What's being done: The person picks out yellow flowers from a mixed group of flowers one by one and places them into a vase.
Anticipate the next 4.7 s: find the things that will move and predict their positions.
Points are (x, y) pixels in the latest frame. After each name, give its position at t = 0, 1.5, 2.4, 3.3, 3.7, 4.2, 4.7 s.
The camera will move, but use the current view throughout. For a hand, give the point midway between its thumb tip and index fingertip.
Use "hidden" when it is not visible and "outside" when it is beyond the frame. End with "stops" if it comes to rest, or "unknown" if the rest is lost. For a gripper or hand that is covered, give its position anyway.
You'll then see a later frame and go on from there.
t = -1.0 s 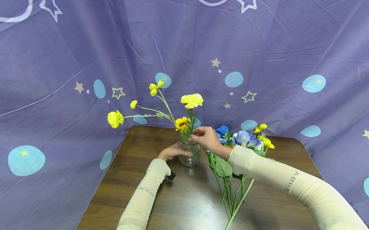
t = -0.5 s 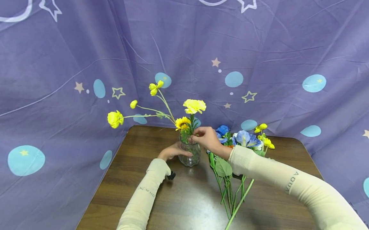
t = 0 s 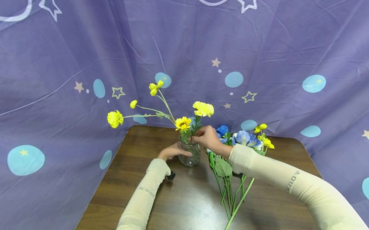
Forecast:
yellow carnation: (198, 120) (187, 121) (189, 130) (191, 130) (189, 130) (190, 133) (192, 133)
right hand: (189, 138) (189, 140) (190, 140) (196, 136) (191, 137) (189, 137) (195, 139)

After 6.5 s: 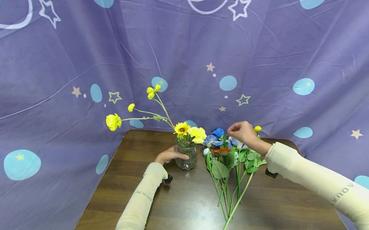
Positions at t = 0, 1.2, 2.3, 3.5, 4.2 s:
right hand: (223, 133) (244, 155) (248, 170) (246, 181) (245, 183)

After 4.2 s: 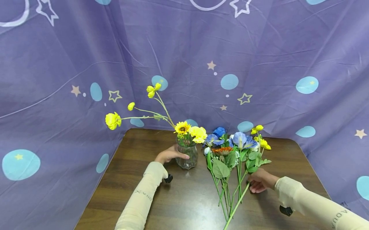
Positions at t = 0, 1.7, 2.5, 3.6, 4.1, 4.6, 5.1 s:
long yellow ranunculus stem: (253, 174) (253, 175) (253, 173) (250, 163) (251, 156) (250, 148) (251, 141)
right hand: (246, 183) (246, 179) (245, 176) (242, 165) (242, 158) (242, 152) (241, 149)

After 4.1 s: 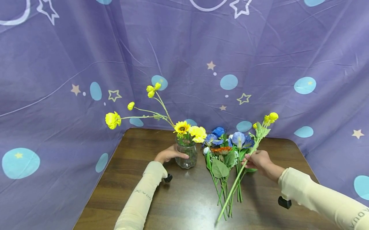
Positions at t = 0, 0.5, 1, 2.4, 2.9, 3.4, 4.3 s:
long yellow ranunculus stem: (250, 155) (249, 147) (250, 141) (247, 113) (246, 106) (244, 98) (246, 91)
right hand: (241, 157) (241, 152) (240, 148) (235, 128) (232, 121) (228, 116) (228, 109)

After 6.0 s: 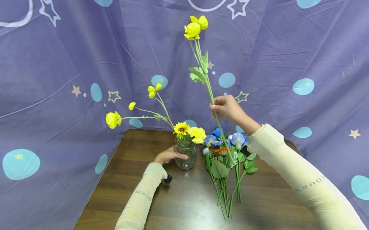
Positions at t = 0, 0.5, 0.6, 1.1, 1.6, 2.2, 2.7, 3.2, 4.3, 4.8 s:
long yellow ranunculus stem: (209, 86) (206, 77) (204, 74) (206, 59) (217, 60) (219, 74) (216, 83) (214, 89) (207, 103) (208, 104)
right hand: (206, 108) (200, 100) (199, 97) (196, 86) (201, 84) (203, 95) (201, 103) (200, 108) (195, 122) (195, 123)

